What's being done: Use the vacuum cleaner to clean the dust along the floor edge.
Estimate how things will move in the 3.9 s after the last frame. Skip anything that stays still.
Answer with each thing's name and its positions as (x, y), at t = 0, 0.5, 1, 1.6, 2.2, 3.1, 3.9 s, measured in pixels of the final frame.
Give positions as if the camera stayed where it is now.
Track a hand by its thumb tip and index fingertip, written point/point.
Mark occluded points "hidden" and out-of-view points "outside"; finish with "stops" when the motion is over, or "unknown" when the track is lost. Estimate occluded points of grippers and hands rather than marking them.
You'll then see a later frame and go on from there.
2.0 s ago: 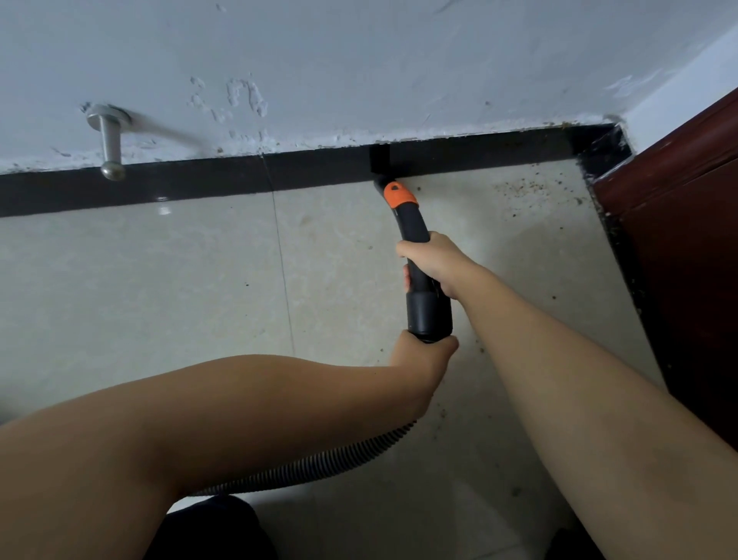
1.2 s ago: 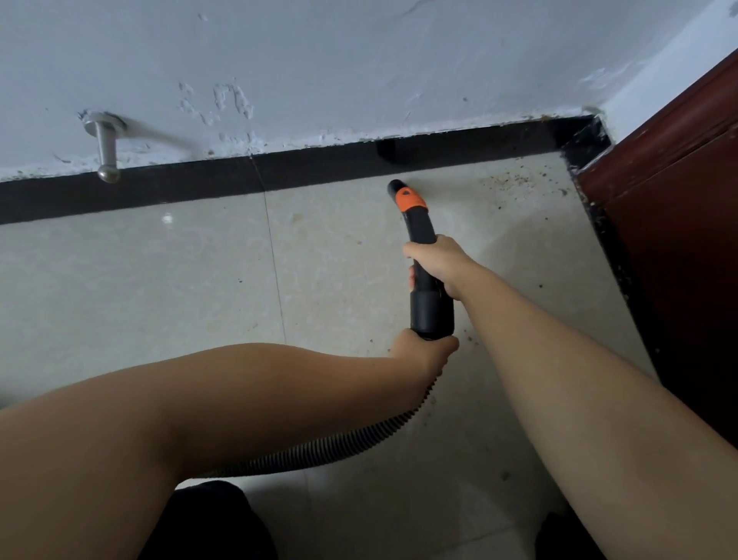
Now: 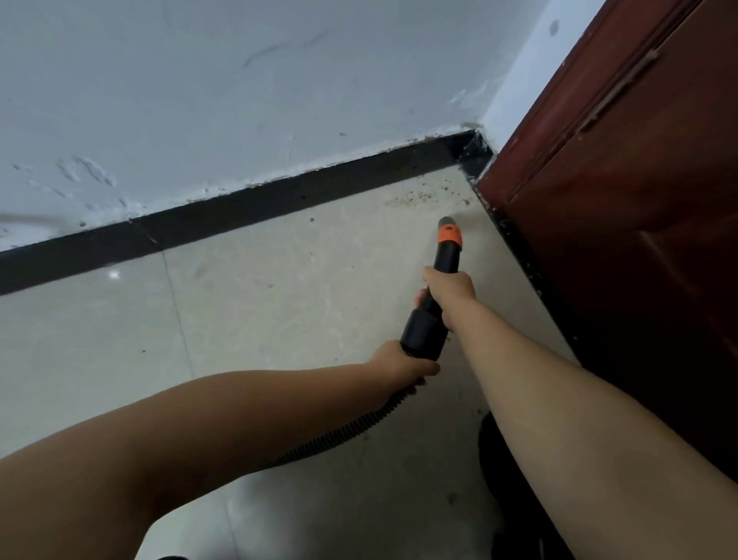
ribbed vacuum hose with black and orange handle: (427, 323) (400, 306) (429, 300) (466, 276) (491, 251) (509, 266) (485, 263)
left hand: (438, 368)/(425, 358) (412, 349)/(400, 344) (436, 339)/(423, 332) (478, 313)/(465, 307) (510, 281)/(494, 281) (538, 302)/(528, 298) (516, 298)/(506, 295)
right hand: (423, 277)/(428, 280) (389, 259)/(395, 262) (427, 253)/(431, 259) (454, 234)/(456, 239) (467, 213)/(471, 214) (473, 234)/(479, 237) (447, 233)/(453, 236)

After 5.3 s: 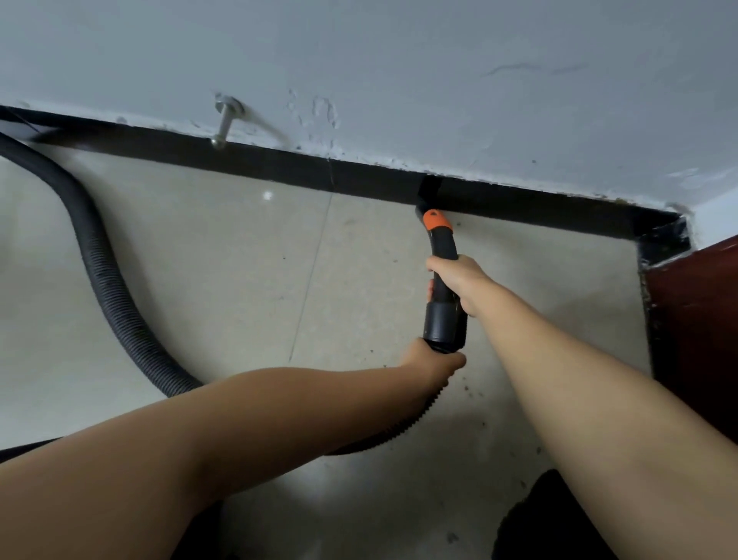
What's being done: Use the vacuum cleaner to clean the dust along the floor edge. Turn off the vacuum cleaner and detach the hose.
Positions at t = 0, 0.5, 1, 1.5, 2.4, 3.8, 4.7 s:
ribbed vacuum hose with black and orange handle: (445, 318) (364, 283) (214, 154) hidden hidden hidden hidden
left hand: (460, 361)/(450, 352) (390, 317)/(379, 313) (284, 250)/(268, 254) unknown
right hand: (426, 270)/(432, 270) (333, 245)/(338, 242) (138, 14)/(161, 0) unknown

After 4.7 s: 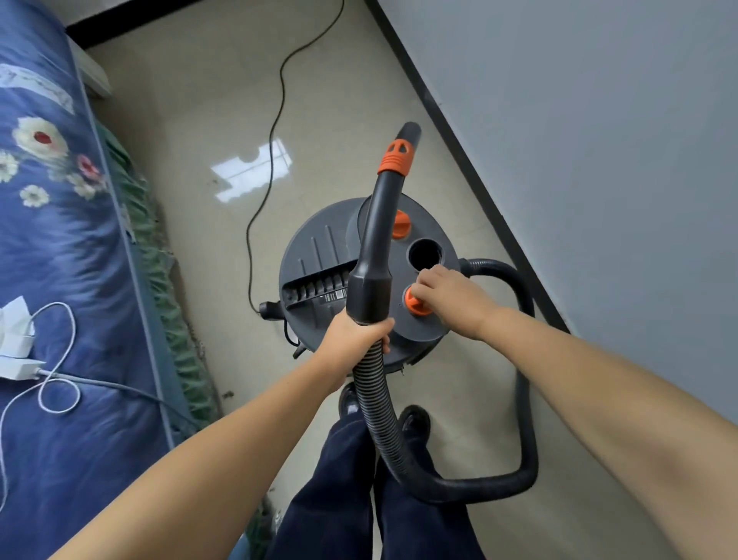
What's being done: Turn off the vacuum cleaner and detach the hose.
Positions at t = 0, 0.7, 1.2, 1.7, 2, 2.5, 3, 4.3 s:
ribbed vacuum hose with black and orange handle: (370, 291) (399, 292) (196, 285) (89, 121) (264, 101) (249, 142) (241, 58) (287, 52)
left hand: (391, 324)/(383, 325) (433, 347)/(425, 358) (196, 367)/(197, 345) (0, 234)/outside (117, 183)/(113, 145) (177, 160)/(192, 124) (237, 126)/(232, 114) (282, 105)/(276, 101)
right hand: (435, 303)/(416, 288) (463, 254)/(412, 198) (232, 276)/(251, 222) (144, 156)/(189, 114) (332, 138)/(349, 114) (306, 187)/(324, 157) (311, 106)/(321, 26) (300, 192)/(339, 150)

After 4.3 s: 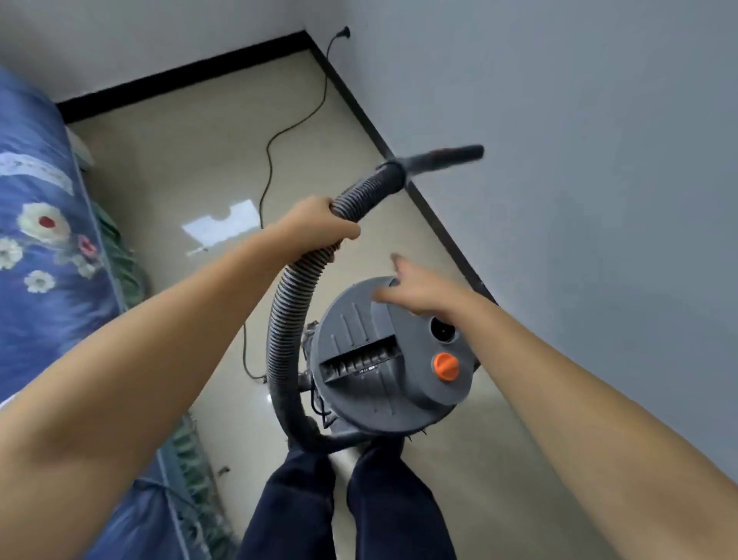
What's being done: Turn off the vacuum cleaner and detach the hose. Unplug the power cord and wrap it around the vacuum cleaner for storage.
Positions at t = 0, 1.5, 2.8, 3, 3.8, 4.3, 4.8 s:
ribbed vacuum hose with black and orange handle: (363, 196) (322, 330) (305, 362) (305, 362) (313, 430) stops
left hand: (355, 231)/(347, 227) (300, 439)/(301, 450) (312, 383)/(305, 406) (311, 380)/(302, 404) (229, 481)/(236, 474) (65, 500)/(55, 477) outside
right hand: (366, 294)/(385, 254) (421, 282)/(415, 261) (301, 341)/(304, 339) (301, 342)/(304, 339) (239, 378)/(227, 366) (182, 394)/(172, 355) (80, 236)/(85, 207)

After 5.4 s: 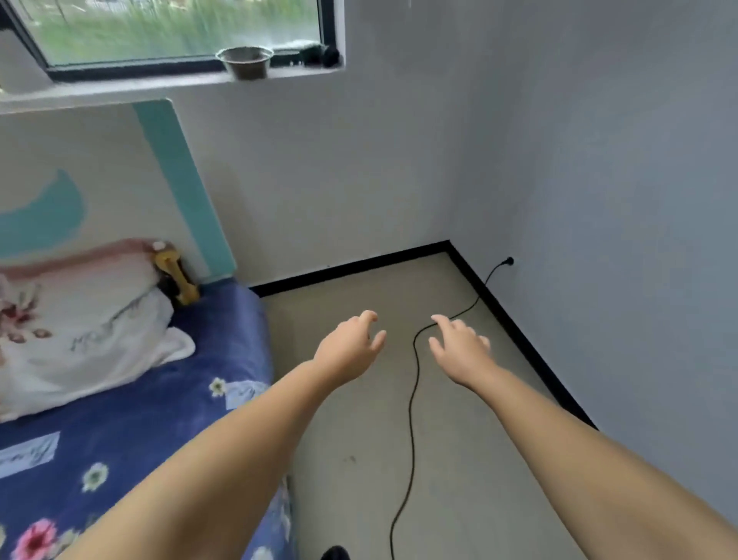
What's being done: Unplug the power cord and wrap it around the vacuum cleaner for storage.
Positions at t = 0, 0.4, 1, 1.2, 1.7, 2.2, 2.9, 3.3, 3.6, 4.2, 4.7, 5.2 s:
black power cord with plug: (412, 404) (412, 404) (412, 404) (412, 404) (412, 404) (487, 336) (464, 341) (515, 339) (555, 333) (505, 502) (455, 497) outside
left hand: (382, 329)/(374, 314) (400, 226)/(398, 221) (429, 164)/(430, 166) (444, 167)/(448, 169) (476, 212)/(482, 214) (497, 261)/(513, 249) (484, 260)/(506, 255) (513, 220)/(505, 220) (535, 172)/(531, 182) (507, 196)/(498, 185) (423, 230)/(426, 226) (476, 235)/(473, 221)
right hand: (434, 336)/(435, 317) (443, 250)/(449, 241) (458, 184)/(466, 185) (469, 193)/(479, 199) (493, 230)/(487, 238) (513, 262)/(503, 262) (520, 254)/(512, 249) (553, 209)/(546, 208) (539, 189)/(545, 189) (390, 293)/(385, 263) (440, 233)/(428, 239) (345, 230)/(328, 225)

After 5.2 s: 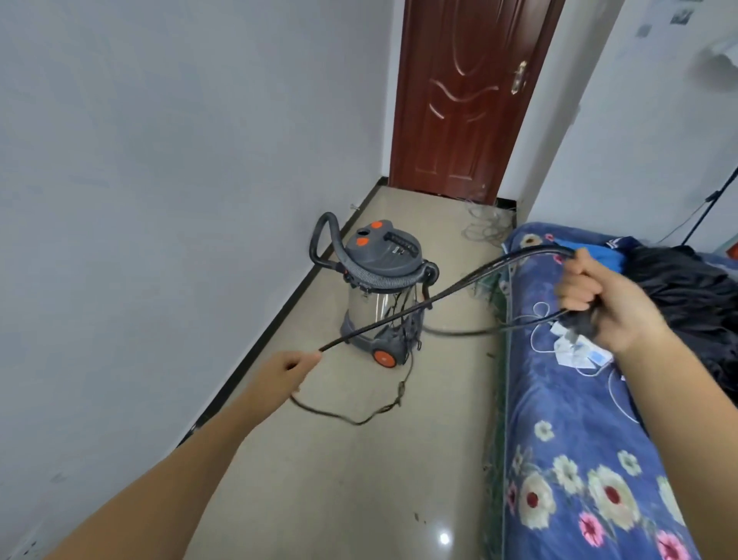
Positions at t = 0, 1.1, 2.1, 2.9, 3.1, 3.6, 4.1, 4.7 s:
black power cord with plug: (473, 283) (476, 353) (473, 285) (495, 237) (473, 228) (467, 199) (437, 286) (402, 279)
left hand: (322, 351)/(296, 372) (373, 339)/(350, 362) (443, 267)/(430, 277) (443, 241)/(437, 239) (469, 216)/(452, 210) (441, 199)/(447, 211) (434, 192)/(428, 202) (400, 215)/(400, 215)
right hand: (574, 249)/(583, 271) (534, 309)/(554, 340) (452, 226)/(449, 241) (506, 152)/(514, 155) (490, 131)/(495, 132) (489, 118)/(489, 118) (423, 194)/(433, 200) (405, 208)/(395, 208)

